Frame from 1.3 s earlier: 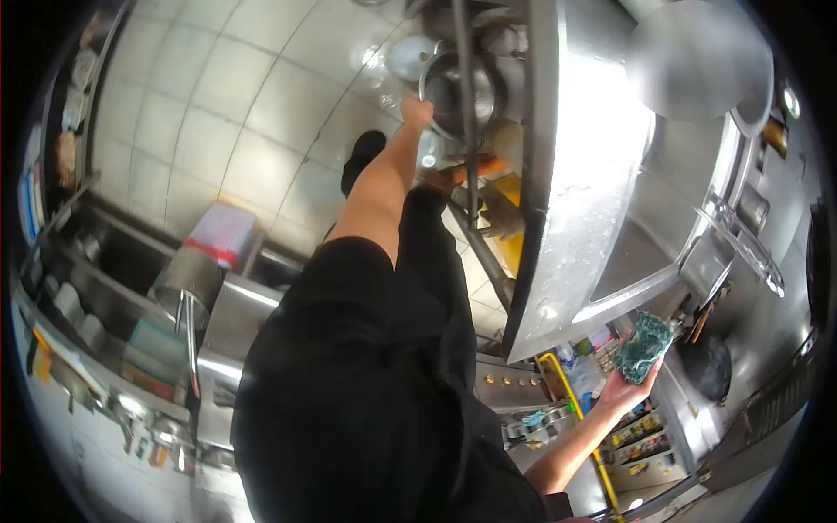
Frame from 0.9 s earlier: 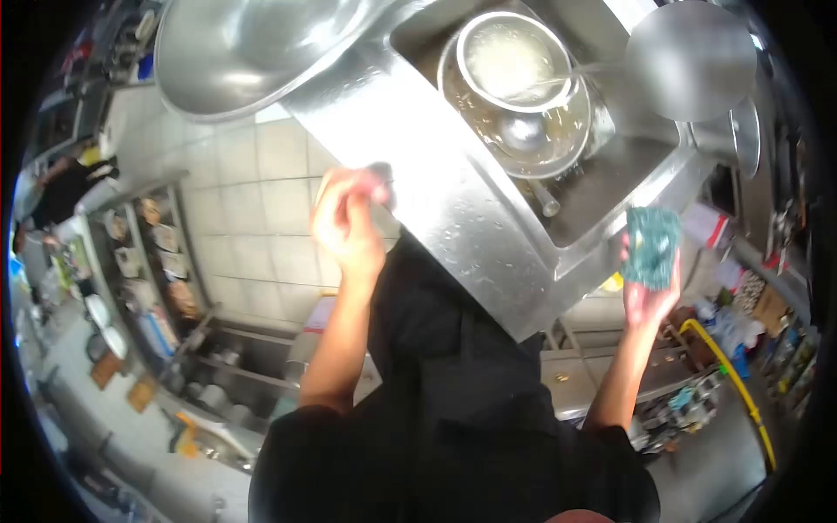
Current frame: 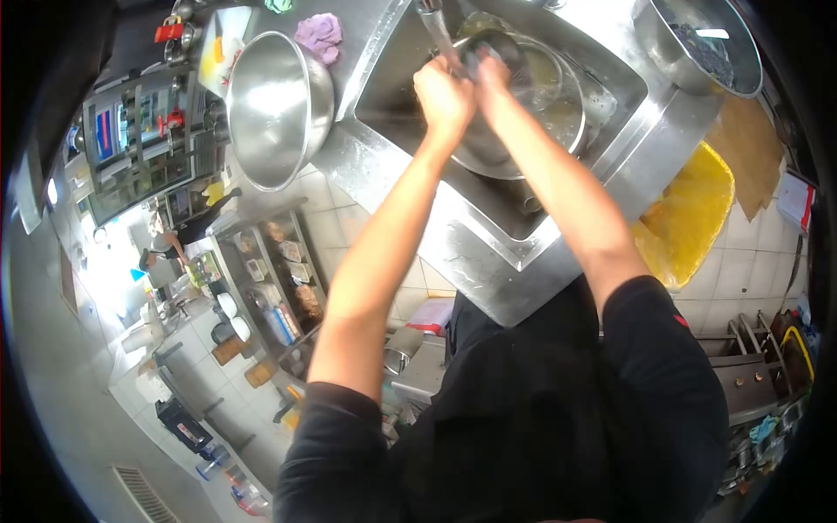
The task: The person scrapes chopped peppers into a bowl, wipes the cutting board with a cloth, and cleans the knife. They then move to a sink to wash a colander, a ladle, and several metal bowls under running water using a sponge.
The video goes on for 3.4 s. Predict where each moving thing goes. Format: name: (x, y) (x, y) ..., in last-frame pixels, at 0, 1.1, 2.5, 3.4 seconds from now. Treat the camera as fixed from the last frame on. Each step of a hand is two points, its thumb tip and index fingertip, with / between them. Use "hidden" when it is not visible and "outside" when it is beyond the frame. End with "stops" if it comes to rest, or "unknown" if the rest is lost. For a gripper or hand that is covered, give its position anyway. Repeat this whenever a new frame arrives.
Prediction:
steel mixing bowl: (494, 68) (467, 99) (472, 89) hidden
chrome faucet handle: hidden hidden outside (572, 19)
left hand: (455, 72)/(457, 64) (409, 99)/(394, 97) (438, 113)/(418, 95) (263, 314)/(255, 307)
right hand: (483, 47)/(475, 49) (521, 95)/(503, 92) (437, 26)/(437, 23) (580, 24)/(586, 24)

